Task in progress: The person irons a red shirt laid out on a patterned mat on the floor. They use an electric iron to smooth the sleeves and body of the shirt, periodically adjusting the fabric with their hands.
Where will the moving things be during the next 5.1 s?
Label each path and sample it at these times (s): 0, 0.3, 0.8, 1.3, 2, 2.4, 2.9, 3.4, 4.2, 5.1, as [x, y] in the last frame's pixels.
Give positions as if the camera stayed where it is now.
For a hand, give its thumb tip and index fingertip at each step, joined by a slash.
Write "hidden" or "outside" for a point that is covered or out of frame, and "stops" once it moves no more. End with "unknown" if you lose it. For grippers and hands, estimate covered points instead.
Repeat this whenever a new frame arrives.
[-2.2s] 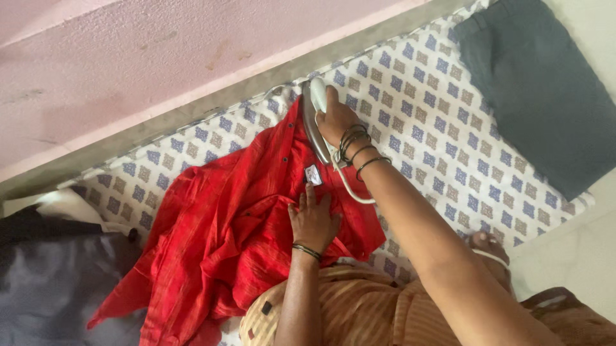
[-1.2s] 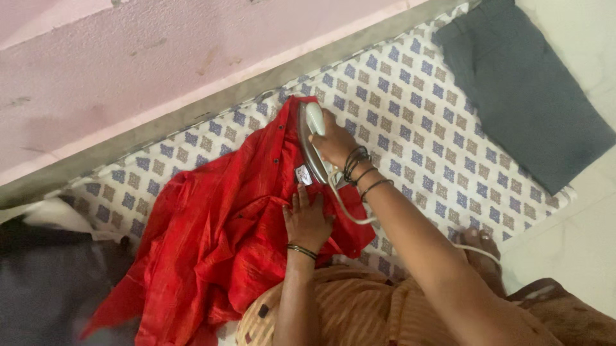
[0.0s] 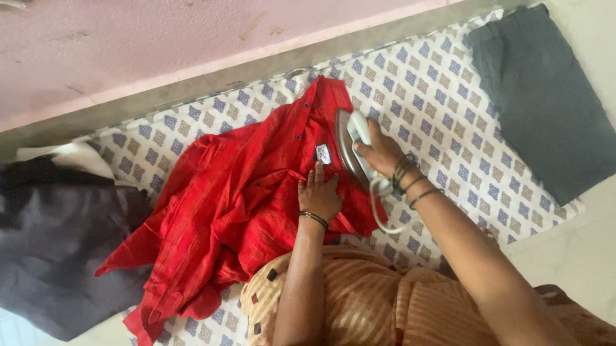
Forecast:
white electric iron: [357, 146] [376, 190] [338, 128] [337, 117] [353, 185] [356, 184] [361, 188] [365, 203] [333, 116] [372, 201]
left hand: [338, 196]/[335, 174] [340, 191]/[338, 172] [356, 221]/[349, 192] [368, 221]/[358, 204] [372, 241]/[360, 224] [364, 249]/[358, 234] [363, 250]/[360, 238] [365, 249]/[361, 241] [367, 235]/[362, 238] [355, 236]/[354, 229]
right hand: [357, 146]/[366, 125] [377, 192]/[382, 161] [335, 122]/[341, 99] [327, 106]/[335, 90] [350, 184]/[354, 157] [355, 181]/[366, 144] [359, 187]/[366, 148] [365, 201]/[375, 162] [331, 104]/[344, 68] [374, 200]/[387, 163]

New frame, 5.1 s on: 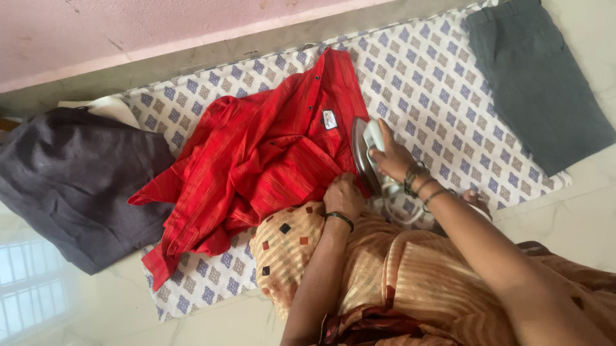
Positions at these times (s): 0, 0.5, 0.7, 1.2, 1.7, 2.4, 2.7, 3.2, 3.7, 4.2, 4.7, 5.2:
white electric iron: [371, 154] [376, 167] [366, 138] [356, 98] [366, 138] [369, 143] [372, 156] [369, 140] [368, 138] [375, 162] [364, 130] [363, 132]
left hand: [353, 185]/[352, 180] [342, 157]/[344, 148] [338, 153]/[341, 146] [339, 151]/[344, 150] [337, 151]/[339, 149] [341, 152]/[343, 149] [342, 151]/[344, 149] [340, 150]/[343, 149] [335, 151]/[338, 149] [317, 154]/[321, 150] [320, 154]/[325, 148] [319, 152]/[325, 147]
right hand: [372, 152]/[385, 119] [376, 165]/[385, 135] [365, 133]/[375, 104] [353, 91]/[365, 60] [364, 134]/[378, 103] [368, 140]/[385, 108] [372, 151]/[388, 118] [371, 138]/[386, 107] [370, 135]/[385, 105] [376, 160]/[388, 129] [366, 126]/[378, 96] [366, 128]/[376, 97]

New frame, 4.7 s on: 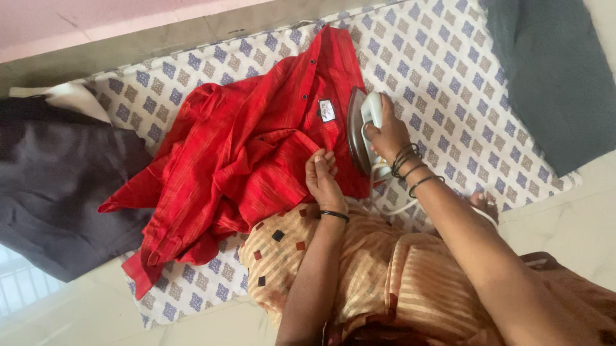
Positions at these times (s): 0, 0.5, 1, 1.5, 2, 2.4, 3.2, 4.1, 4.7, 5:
white electric iron: [367, 131] [365, 132] [361, 134] [349, 85] [342, 76] [334, 68] [343, 107] [329, 107] [344, 132] [338, 123]
left hand: [318, 158]/[323, 150] [317, 154]/[323, 149] [322, 110]/[312, 102] [300, 114]/[303, 109] [300, 116]/[302, 113] [300, 120]/[302, 114] [284, 112]/[283, 112] [319, 146]/[289, 100] [302, 134]/[290, 112] [296, 123]/[292, 102]
right hand: [369, 127]/[383, 93] [369, 129]/[380, 93] [365, 132]/[374, 96] [351, 80]/[360, 43] [346, 72]/[349, 35] [340, 64]/[346, 27] [344, 106]/[345, 69] [333, 106]/[324, 73] [348, 136]/[330, 108] [337, 125]/[324, 99]

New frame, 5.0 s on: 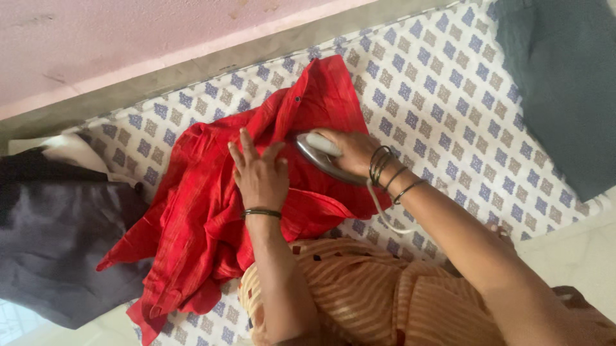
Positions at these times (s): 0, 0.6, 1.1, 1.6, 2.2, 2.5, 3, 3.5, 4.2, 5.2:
white electric iron: [329, 157] [333, 145] [348, 174] [334, 151] [336, 131] [329, 164] [329, 132] [339, 161] [338, 129] [346, 174]
left hand: [283, 160]/[278, 139] [288, 160]/[273, 137] [286, 158]/[265, 133] [286, 156]/[262, 132] [286, 157]/[262, 133] [285, 156]/[261, 134] [284, 153]/[258, 131] stops
right hand: [329, 159]/[313, 131] [336, 145]/[328, 118] [357, 183]/[342, 149] [333, 153]/[327, 135] [336, 131]/[337, 107] [334, 170]/[328, 147] [327, 132]/[329, 104] [337, 162]/[342, 135] [336, 130]/[347, 109] [346, 180]/[351, 157]

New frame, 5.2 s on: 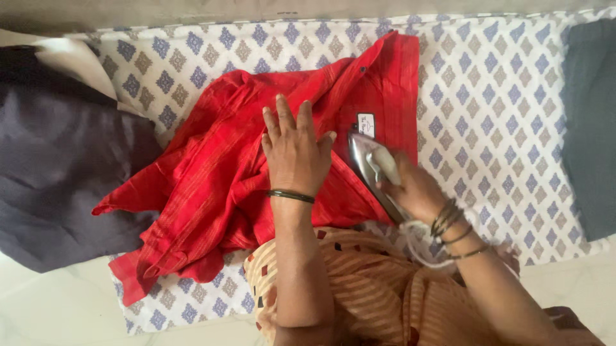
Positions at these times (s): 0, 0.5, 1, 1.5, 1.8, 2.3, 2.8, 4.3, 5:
white electric iron: [379, 175] [373, 114] [410, 155] outside outside [606, 242] [610, 250] stops
red shirt: [269, 156] [269, 156] [269, 156] [269, 156] [269, 156] [269, 156] [269, 156] [255, 181] [256, 157]
left hand: [331, 136]/[303, 100] [336, 140]/[320, 124] [339, 147]/[321, 122] [340, 152]/[322, 124] [344, 154]/[328, 125] [372, 180]/[365, 154] [373, 233]/[378, 208] [397, 277]/[397, 260] [384, 292]/[361, 267]
right hand: [378, 181]/[387, 157] [370, 92]/[379, 68] [387, 146]/[404, 114] [603, 218]/outside [580, 226]/[609, 225] [556, 223]/[585, 220] [523, 224]/[554, 245] [419, 253]/[411, 232] [400, 209]/[401, 200]

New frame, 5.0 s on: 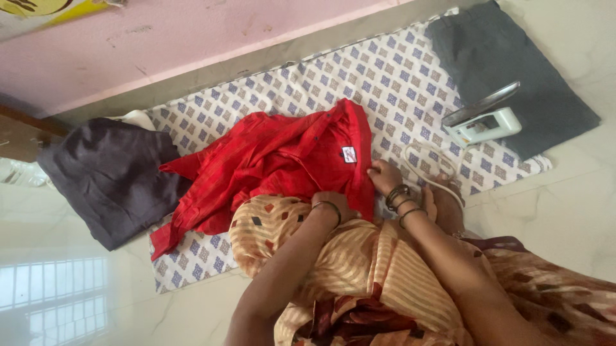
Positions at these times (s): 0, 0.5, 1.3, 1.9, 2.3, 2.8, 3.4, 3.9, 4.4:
red shirt: [269, 168] [270, 166] [273, 168] [258, 167] [262, 162] [279, 68] [307, 121] [321, 120] [321, 126]
left hand: [357, 215]/[340, 206] [363, 208]/[360, 199] [369, 216]/[366, 213] [334, 166]/[334, 142] [350, 122]/[357, 101] [100, 15]/outside [206, 154]/[211, 140] [233, 146]/[252, 136] [249, 183]/[231, 167]
right hand: [370, 171]/[372, 167] [366, 153]/[373, 140] [359, 149]/[362, 149] [353, 149]/[342, 137] [366, 117]/[359, 98] [323, 209]/[318, 185] [356, 163]/[354, 152] [268, 176]/[255, 148] [258, 194]/[246, 183]

